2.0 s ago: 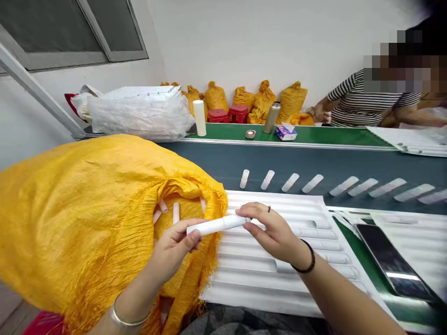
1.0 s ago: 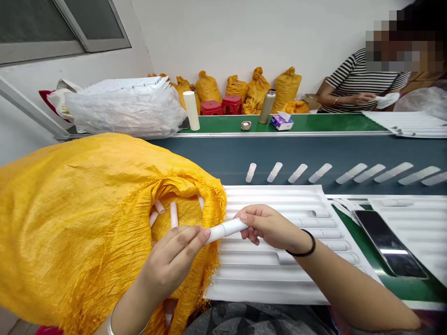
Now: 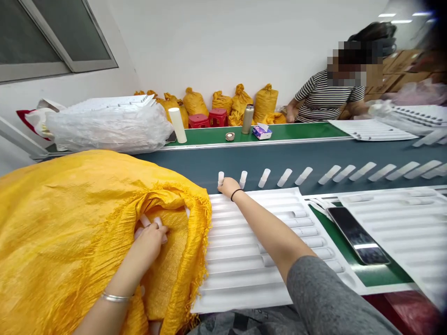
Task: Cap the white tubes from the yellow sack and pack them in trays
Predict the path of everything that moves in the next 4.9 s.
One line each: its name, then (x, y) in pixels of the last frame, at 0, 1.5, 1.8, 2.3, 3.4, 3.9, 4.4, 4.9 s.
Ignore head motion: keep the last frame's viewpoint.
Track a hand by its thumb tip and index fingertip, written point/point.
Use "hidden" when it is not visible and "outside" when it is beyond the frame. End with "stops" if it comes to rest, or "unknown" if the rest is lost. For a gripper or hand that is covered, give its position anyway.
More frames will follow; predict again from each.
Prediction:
white capped tube: (221, 179) (246, 182) stops
white plastic tube: (158, 223) (187, 235) (198, 237) (199, 237) (219, 186) stops
white plastic tube: hidden hidden hidden hidden (165, 225) hidden hidden (200, 195)
white tube cap: hidden (285, 207) (229, 227) (218, 233) hidden hidden hidden hidden
white tube cap: hidden hidden hidden hidden (262, 225) (222, 239) (224, 232) (202, 190)
left hand: (159, 236)/(167, 235) (189, 241)/(194, 227) (199, 245)/(205, 228) (200, 248)/(206, 227) (179, 230)/(179, 222) (203, 249)/(210, 232) (198, 247)/(203, 231) (174, 244)/(167, 228)
right hand: (216, 183)/(222, 184) (288, 213)/(285, 209) (237, 234)/(225, 223) (227, 238)/(213, 227) (270, 225)/(268, 228) (226, 245)/(214, 233) (227, 239)/(219, 225) (213, 202)/(214, 197)

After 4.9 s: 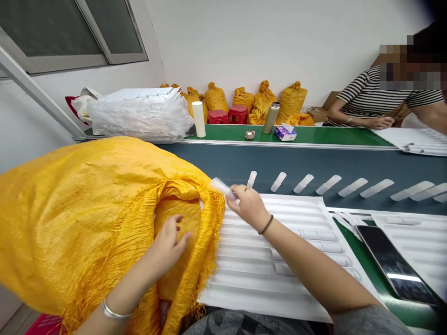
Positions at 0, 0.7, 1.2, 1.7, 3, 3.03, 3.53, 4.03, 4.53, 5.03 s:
white plastic tube: (223, 189) (258, 179) stops
white plastic tube: hidden (178, 220) (209, 229) (218, 231) (238, 177) (237, 178) (265, 183) stops
white plastic tube: hidden hidden hidden hidden hidden hidden hidden (179, 223) (225, 239) (225, 229)
white tube cap: hidden (282, 231) (254, 233) (242, 226) hidden hidden hidden hidden hidden hidden
white tube cap: hidden hidden hidden hidden hidden hidden (291, 231) (273, 234) (243, 239) (246, 227)
left hand: (187, 232)/(182, 217) (182, 225)/(185, 212) (203, 237)/(213, 222) (205, 238)/(209, 218) (159, 244)/(161, 239) (156, 244)/(157, 240) (149, 240)/(150, 239) (183, 227)/(182, 218) (227, 252)/(234, 229) (206, 236)/(209, 223)
right hand: (229, 198)/(230, 194) (287, 234)/(287, 240) (260, 237)/(255, 229) (249, 234)/(241, 220) (235, 183)/(237, 182) (235, 183)/(237, 182) (288, 221)/(289, 229) unknown

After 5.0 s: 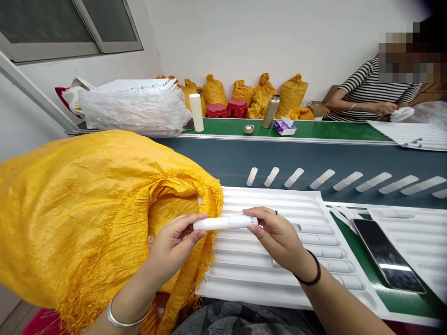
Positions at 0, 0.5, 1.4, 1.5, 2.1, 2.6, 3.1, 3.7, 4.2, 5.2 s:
yellow woven sack: (103, 220) (103, 220) (103, 220) (103, 220) (103, 220) (103, 220) (103, 220) (103, 220) (103, 220) (95, 227)
white plastic tube: (222, 223) (217, 230) (316, 182) stops
white plastic tube: hidden hidden (161, 233) (164, 229) (198, 227) (216, 230) (217, 230) (218, 226) (221, 232) (247, 173)
white tube cap: (244, 221) (234, 227) hidden hidden hidden hidden hidden hidden hidden hidden
left hand: (203, 231)/(206, 218) (201, 240)/(210, 224) (159, 227)/(159, 227) (157, 229)/(162, 227) (197, 236)/(192, 215) (198, 238)/(201, 224) (194, 241)/(204, 227) (198, 239)/(205, 223) (200, 243)/(210, 229) (141, 254)/(120, 233)
right hand: (252, 226)/(245, 213) (239, 226)/(230, 224) (277, 215)/(279, 223) unknown

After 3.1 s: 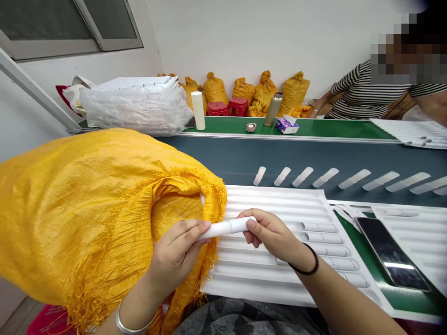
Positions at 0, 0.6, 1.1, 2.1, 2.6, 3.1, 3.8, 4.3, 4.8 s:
yellow woven sack: (105, 217) (105, 217) (105, 217) (101, 225) (111, 215) (113, 221) (130, 217) stops
white plastic tube: (223, 228) (224, 224) (227, 230) (250, 171) (255, 184) (252, 186) (314, 178) stops
white plastic tube: hidden hidden hidden hidden hidden (173, 253) (183, 244) (211, 233) (250, 250)
white tube cap: hidden hidden hidden hidden hidden hidden hidden (311, 221) (260, 239)
left hand: (200, 239)/(211, 225) (203, 237)/(211, 221) (206, 241)/(217, 227) (145, 252)/(124, 231) (121, 208)/(121, 195) (111, 213)/(103, 194) (176, 239)/(186, 240) (206, 237)/(207, 225) (224, 255)/(232, 236)
right hand: (245, 219)/(237, 226) (246, 227)/(238, 215) (243, 226)/(236, 226) (246, 176)/(251, 176) (297, 198)/(298, 193) (261, 184)/(251, 180) (269, 184)/(273, 180) (315, 226)/(311, 223) (271, 246)/(259, 233)

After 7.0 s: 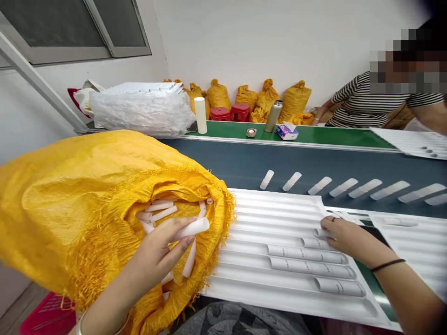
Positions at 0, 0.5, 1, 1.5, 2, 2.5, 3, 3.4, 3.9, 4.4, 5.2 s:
white plastic tube: (191, 229) (251, 260) (234, 253) (213, 244) (263, 176) (270, 177) stops
white plastic tube: hidden hidden hidden hidden hidden (194, 212) (226, 229) (224, 235) (240, 177) (269, 178) (269, 178)
white plastic tube: hidden hidden hidden hidden hidden hidden hidden hidden (166, 244) (169, 241) (229, 237)
white tube cap: (322, 233) (252, 243) (237, 242) (221, 245) hidden hidden hidden hidden hidden hidden hidden
white tube cap: hidden hidden hidden hidden (276, 251) (278, 247) (245, 226) (237, 232) hidden hidden hidden
left hand: (188, 240)/(194, 221) (213, 257)/(225, 240) (211, 257)/(221, 237) (201, 256)/(210, 229) unknown
right hand: (332, 235)/(329, 234) (258, 252)/(249, 237) (242, 246)/(232, 236) (220, 256)/(211, 242) (259, 180)/(264, 180) (288, 253)/(283, 252) (250, 236)/(243, 219) (242, 239)/(231, 225) (241, 187)/(242, 182) (262, 203)/(266, 208) (262, 243)/(250, 229)

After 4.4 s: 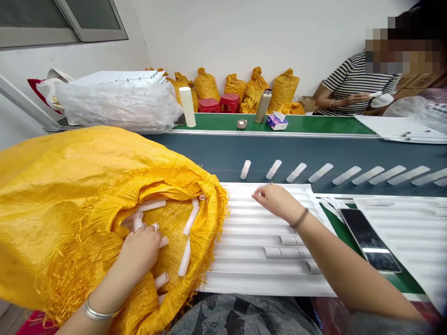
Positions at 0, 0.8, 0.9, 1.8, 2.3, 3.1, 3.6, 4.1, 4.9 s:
white plastic tube: (161, 243) (221, 236) (224, 239) (220, 239) (212, 231) (249, 168) stops
white plastic tube: (185, 258) hidden hidden hidden hidden (179, 236) (189, 227) (211, 229) (232, 177)
white tube cap: hidden (247, 231) (244, 231) (235, 235) (227, 228) hidden hidden hidden hidden
white tube cap: hidden hidden hidden hidden hidden (289, 239) (282, 233) (233, 225) hidden
left hand: (159, 237)/(159, 242) (210, 244)/(208, 229) (211, 250)/(215, 232) (193, 245)/(209, 236) (200, 243)/(206, 229) (175, 236)/(178, 225) (192, 232)/(193, 219) (201, 237)/(198, 223) (163, 230)/(164, 221)
right hand: (255, 195)/(259, 200) (256, 238)/(243, 225) (253, 235)/(241, 222) (234, 219)/(238, 241) (233, 235)/(223, 224) (255, 179)/(260, 182) (286, 236)/(278, 232) (239, 233)/(228, 221) (229, 182)/(228, 177)

